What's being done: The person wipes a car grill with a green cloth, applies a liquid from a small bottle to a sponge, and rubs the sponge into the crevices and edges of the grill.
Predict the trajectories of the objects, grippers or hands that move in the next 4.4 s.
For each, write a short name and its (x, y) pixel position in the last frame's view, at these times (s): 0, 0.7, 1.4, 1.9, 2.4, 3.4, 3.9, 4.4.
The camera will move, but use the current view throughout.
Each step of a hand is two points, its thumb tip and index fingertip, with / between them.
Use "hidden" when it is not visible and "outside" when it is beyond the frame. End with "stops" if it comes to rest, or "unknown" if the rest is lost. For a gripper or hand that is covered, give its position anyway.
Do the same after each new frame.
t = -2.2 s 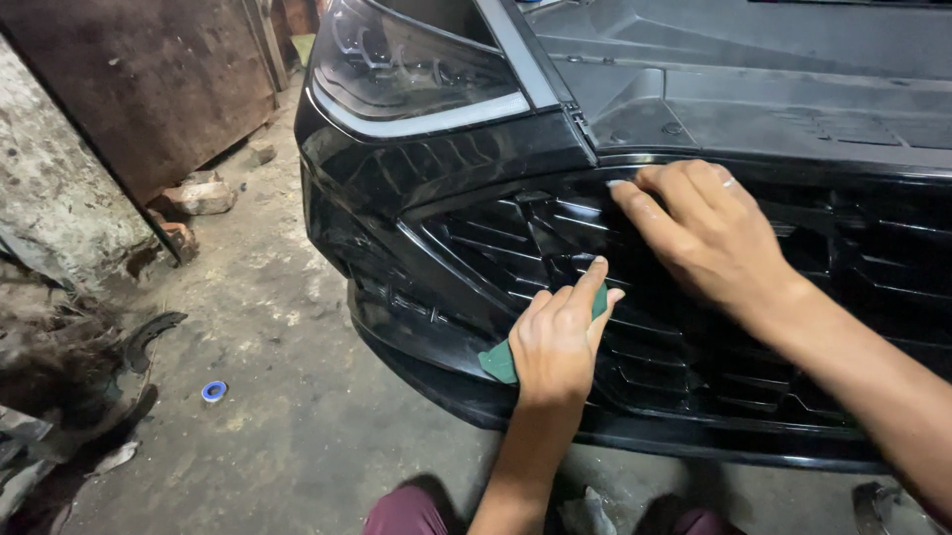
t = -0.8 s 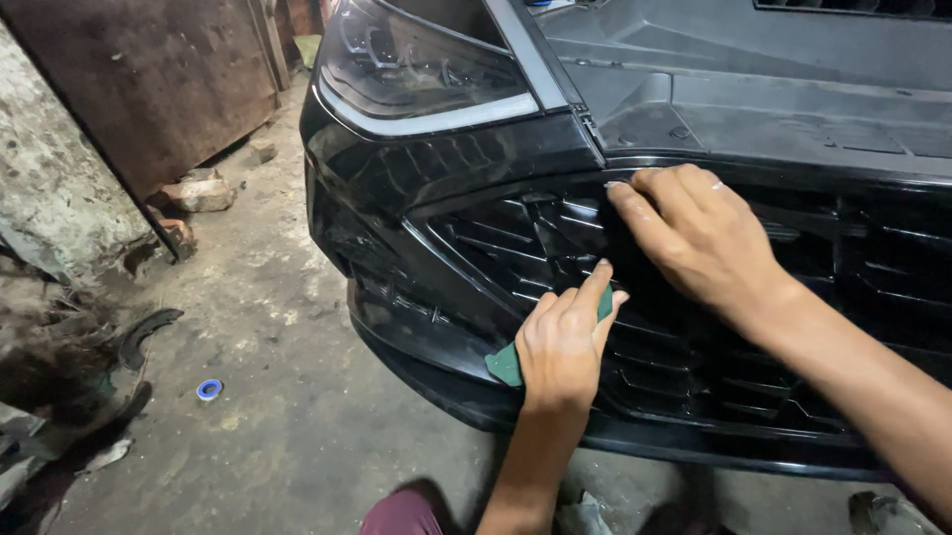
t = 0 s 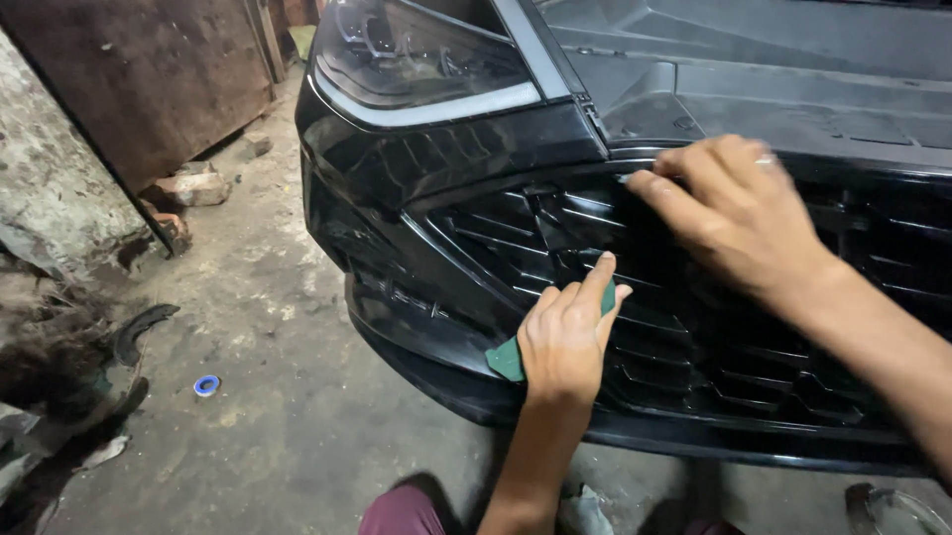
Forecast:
green cloth: (507, 358) (501, 353) (503, 351) (505, 350) (502, 349) (499, 346) (498, 350) (487, 343)
small grey sanding sponge piece: (626, 180) (615, 188) (617, 179) (611, 176) (620, 176) (620, 186) (601, 182) (547, 193)
left hand: (625, 290)/(607, 256) (626, 289)/(607, 257) (627, 290)/(607, 258) (630, 289)/(610, 256) (627, 290)/(609, 257) (627, 285)/(609, 255) (627, 284)/(609, 254) (568, 312)/(568, 311)
right hand: (652, 185)/(637, 174) (625, 184)/(648, 187) (636, 187)/(648, 176) (641, 183)/(644, 176) (651, 185)/(637, 176) (650, 191)/(634, 185) (618, 181)/(627, 186) (543, 194)/(552, 195)

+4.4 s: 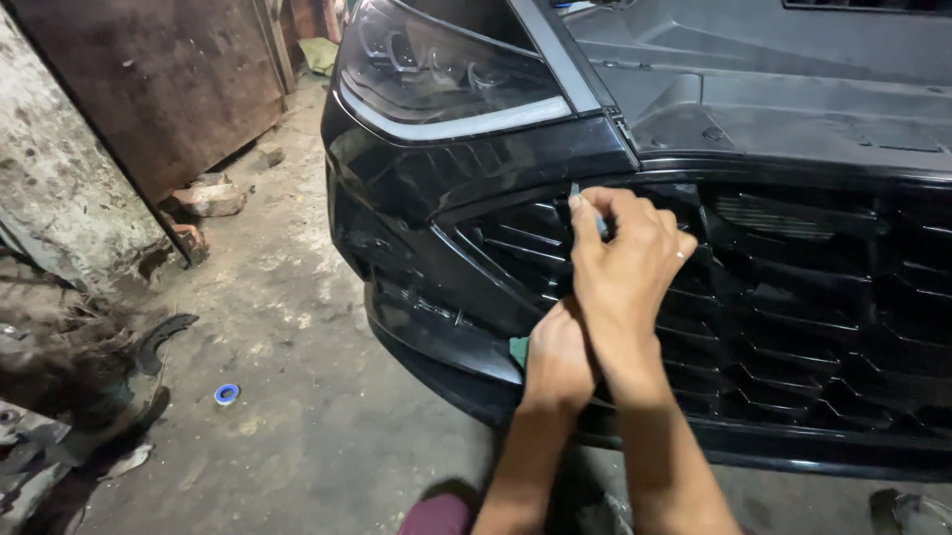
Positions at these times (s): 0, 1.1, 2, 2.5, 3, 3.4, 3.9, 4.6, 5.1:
green cloth: (518, 349) (440, 345) (516, 291) (517, 293) (521, 289) stops
small grey sanding sponge piece: (582, 202) (539, 208) (565, 206) (579, 202) (560, 205) (549, 215) (563, 206) (551, 207) (590, 192)
left hand: (598, 318)/(597, 317) (513, 273)/(527, 248) (525, 275)/(525, 241) (526, 273)/(527, 242) (532, 274)/(529, 243) (531, 272)/(530, 244) (532, 272)/(532, 242) (535, 271)/(533, 242) (539, 275)/(534, 245)
right hand: (578, 203)/(587, 204) (534, 251)/(544, 216) (573, 209)/(580, 211) (580, 213)/(585, 205) (579, 206)/(574, 203) (569, 225)/(556, 214) (590, 213)/(576, 203) (570, 188)/(582, 192) (578, 187)/(599, 188)

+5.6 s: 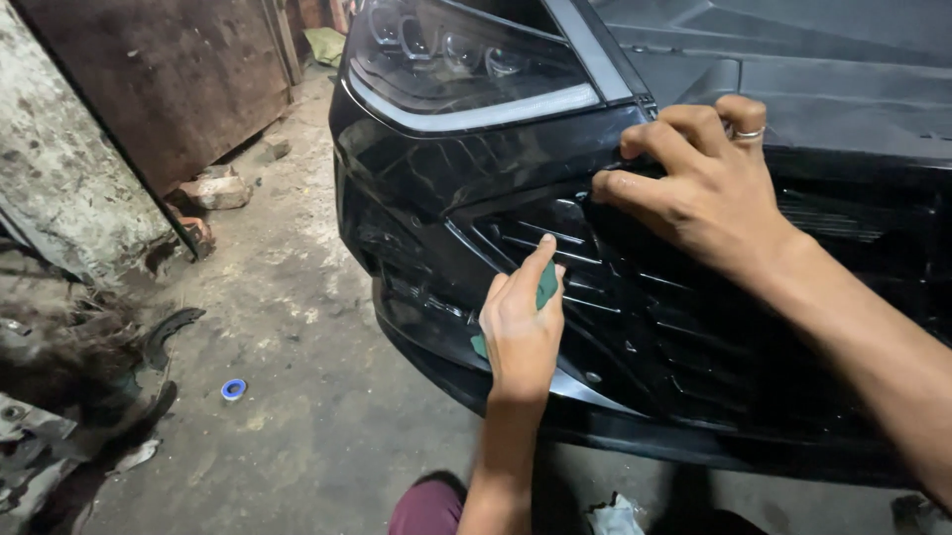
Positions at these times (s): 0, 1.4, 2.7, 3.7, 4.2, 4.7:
right hand: (593, 178)/(610, 188) (648, 165)/(611, 193) (642, 174)/(613, 194) (635, 177)/(599, 195) (599, 181)/(575, 203) (618, 173)/(599, 196)

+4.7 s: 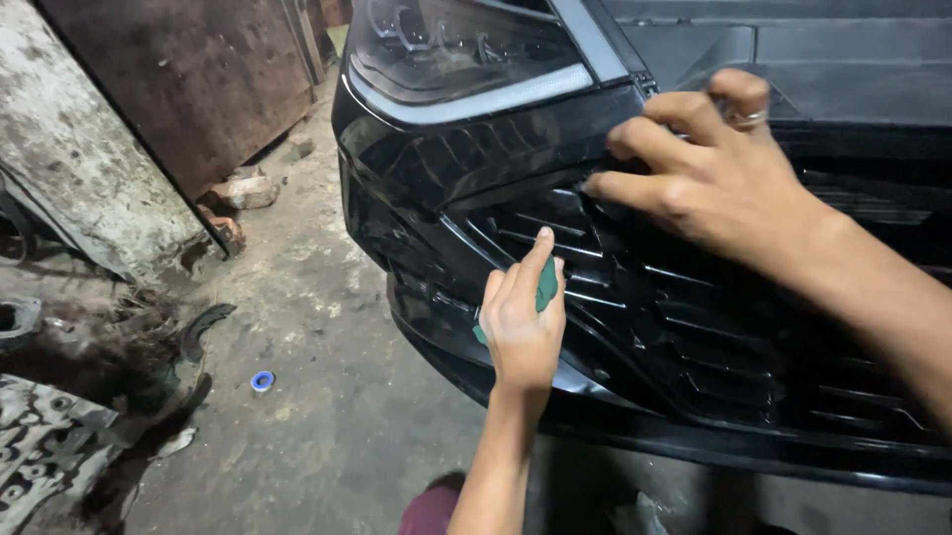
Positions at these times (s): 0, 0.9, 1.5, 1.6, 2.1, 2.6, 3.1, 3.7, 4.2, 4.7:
green cloth: (546, 285) (544, 287) (542, 283) (543, 284) (540, 284) (540, 285) (544, 288) (535, 285) (531, 281) (523, 288)
small grey sanding sponge piece: (582, 187) (580, 191) (622, 178) (671, 203) (570, 199) (555, 193) (529, 198) (536, 197) (537, 212) (491, 221)
left hand: (556, 266)/(549, 236) (554, 267)/(547, 234) (552, 265)/(543, 233) (553, 265)/(545, 233) (549, 261)/(544, 231) (545, 260)/(543, 234) (544, 265)/(542, 242) (544, 263)/(512, 224) (541, 267)/(471, 228) (537, 280)/(466, 232)
right hand: (612, 157)/(591, 183) (610, 162)/(584, 184) (646, 174)/(638, 174) (686, 204)/(683, 192) (576, 214)/(570, 211) (556, 231)/(541, 214) (550, 232)/(532, 211) (561, 225)/(550, 212) (558, 243)/(541, 229) (526, 276)/(504, 224)

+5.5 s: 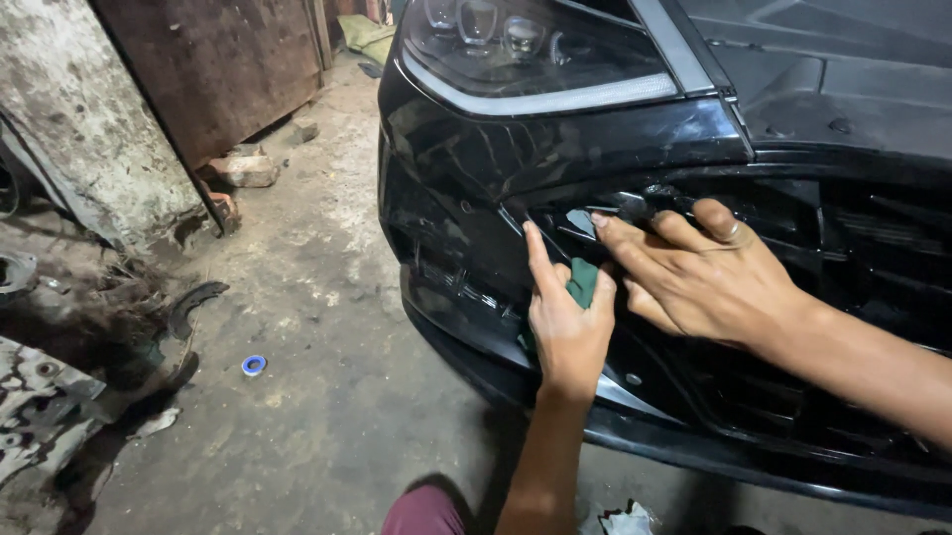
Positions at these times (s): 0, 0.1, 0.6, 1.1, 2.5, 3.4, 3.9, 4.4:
small grey sanding sponge piece: (583, 221) (572, 218) (575, 219) (582, 220) (586, 219) (618, 199) (601, 212) (648, 248)
left hand: (603, 280)/(528, 223) (601, 280)/(531, 222) (600, 280)/(531, 223) (601, 278)/(533, 221) (594, 264)/(565, 210) (589, 267)/(556, 214) (595, 265)/(554, 216) (602, 262)/(557, 212)
right hand: (608, 277)/(597, 214) (603, 271)/(592, 213) (614, 270)/(592, 219) (613, 272)/(598, 223) (608, 280)/(602, 241) (587, 257)/(593, 218) (608, 258)/(607, 227) (664, 264)/(666, 241)

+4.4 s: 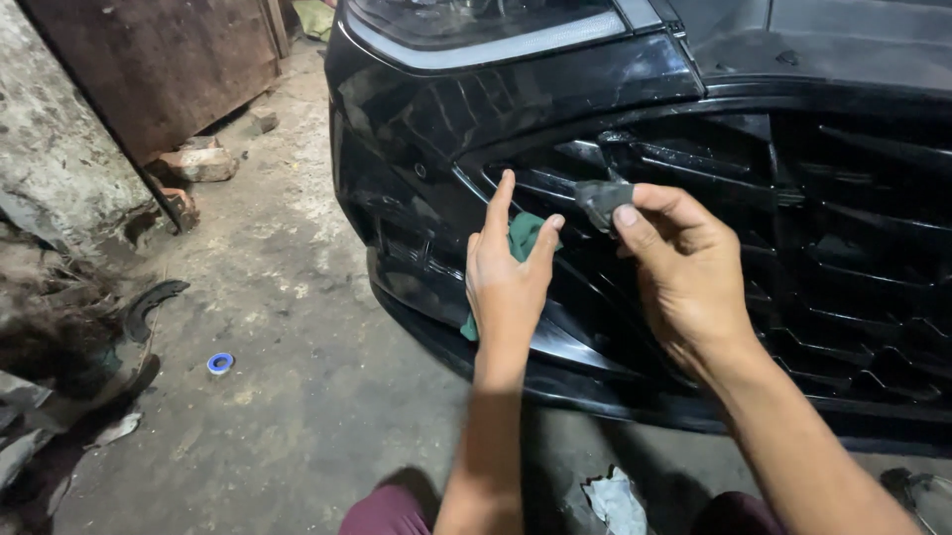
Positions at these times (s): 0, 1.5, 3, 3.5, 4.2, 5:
green cloth: (524, 238) (534, 296) (519, 265) (517, 265) (519, 264) (527, 263)
small grey sanding sponge piece: (602, 202) (591, 266) (574, 160) (567, 180) hidden hidden
left hand: (558, 220)/(510, 173) (575, 251)/(573, 248) (557, 243)/(539, 211) (554, 249)/(540, 214) (554, 243)/(499, 188) (555, 245)/(511, 186)
right hand: (619, 217)/(621, 193) (613, 265)/(614, 223) (598, 200)/(565, 186) (547, 250)/(558, 173) (530, 240)/(532, 158) (536, 244)/(536, 161)

